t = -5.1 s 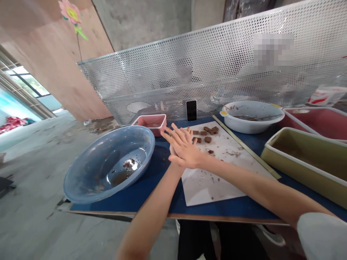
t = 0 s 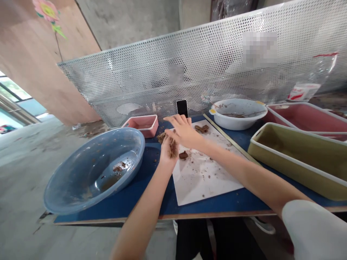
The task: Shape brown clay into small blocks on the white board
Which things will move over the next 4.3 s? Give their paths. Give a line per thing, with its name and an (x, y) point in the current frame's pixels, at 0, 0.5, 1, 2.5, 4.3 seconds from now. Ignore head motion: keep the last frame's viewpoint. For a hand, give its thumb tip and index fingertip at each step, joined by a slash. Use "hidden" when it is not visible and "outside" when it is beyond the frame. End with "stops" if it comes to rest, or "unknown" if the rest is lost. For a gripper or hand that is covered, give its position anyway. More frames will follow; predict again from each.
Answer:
left hand: (171, 134)/(170, 130) (169, 135)/(169, 134) (169, 135)/(170, 135) (164, 137)/(169, 132) (162, 136)/(167, 130)
right hand: (167, 129)/(166, 121) (184, 132)/(192, 135) (182, 136)/(192, 135) (171, 118)/(169, 119) (274, 138)/(270, 135)

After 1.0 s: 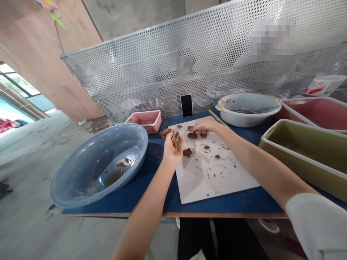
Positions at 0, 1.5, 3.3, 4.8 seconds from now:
left hand: (173, 132)/(173, 131) (167, 133)/(173, 129) (165, 132)/(170, 126) (173, 131)/(182, 126)
right hand: (186, 133)/(197, 132) (174, 113)/(173, 114) (287, 136)/(282, 132) (145, 154)/(130, 133)

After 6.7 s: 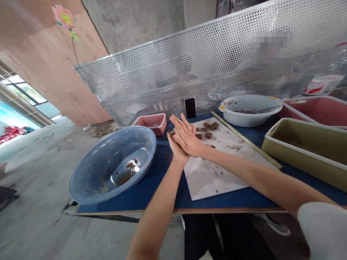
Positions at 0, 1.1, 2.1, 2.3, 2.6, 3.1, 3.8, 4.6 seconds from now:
small rolled piece of brown clay: hidden hidden hidden hidden hidden (182, 127) (190, 133) (197, 145)
left hand: (170, 131)/(179, 119) (171, 130)/(181, 120) (173, 129)/(183, 119) (182, 131)/(198, 127) (187, 133)/(204, 131) (177, 136)/(181, 134) (176, 126)/(183, 131) (198, 146)/(196, 147)
right hand: (173, 135)/(172, 116) (173, 134)/(173, 114) (172, 135)/(172, 117) (180, 123)/(181, 108) (185, 116)/(187, 102) (176, 129)/(174, 130) (188, 138)/(187, 138) (196, 148)/(194, 145)

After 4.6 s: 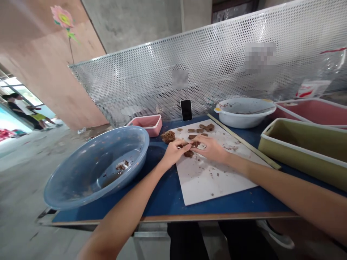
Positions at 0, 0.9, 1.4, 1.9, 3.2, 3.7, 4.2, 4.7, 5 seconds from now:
small rolled piece of brown clay: (191, 145) (191, 143) (191, 142) (190, 143) (197, 139) (196, 145) (194, 149) (190, 152) (191, 151)
left hand: (193, 145)/(191, 147) (193, 143)/(192, 148) (193, 142)/(191, 148) (192, 144)/(189, 147) (182, 140)/(182, 144) (182, 148)/(184, 146) (181, 148)/(184, 144) stops
right hand: (191, 147)/(189, 145) (192, 145)/(192, 145) (191, 144)/(192, 144) (191, 144)/(192, 145) (193, 139)/(195, 144) (193, 147)/(190, 147) (193, 151)/(191, 152) (193, 152)/(190, 154) (192, 153)/(189, 155)

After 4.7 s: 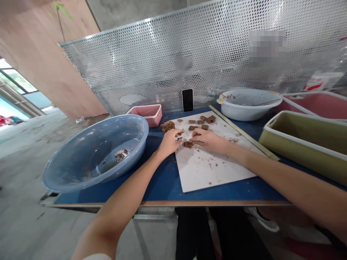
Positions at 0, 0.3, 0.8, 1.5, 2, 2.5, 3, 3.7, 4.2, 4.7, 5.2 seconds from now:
left hand: (180, 139)/(184, 133) (179, 137)/(184, 133) (183, 139)/(185, 138) (189, 143)/(187, 135) stops
right hand: (192, 143)/(189, 145) (191, 143)/(188, 145) (194, 141)/(190, 142) (199, 143)/(194, 145) (198, 144)/(196, 145) (199, 143)/(196, 145) (198, 143)/(192, 146) (193, 141)/(191, 143) (194, 140)/(192, 142) (198, 143)/(195, 145) (199, 141)/(196, 145)

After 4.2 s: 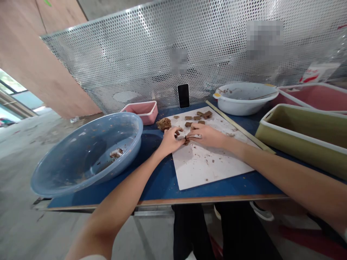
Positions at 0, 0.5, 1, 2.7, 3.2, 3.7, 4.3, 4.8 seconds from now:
right hand: (189, 137)/(188, 139) (195, 140)/(191, 142) (195, 138)/(192, 141) (187, 139)/(188, 141) (196, 138)/(192, 139) (197, 142)/(192, 143) stops

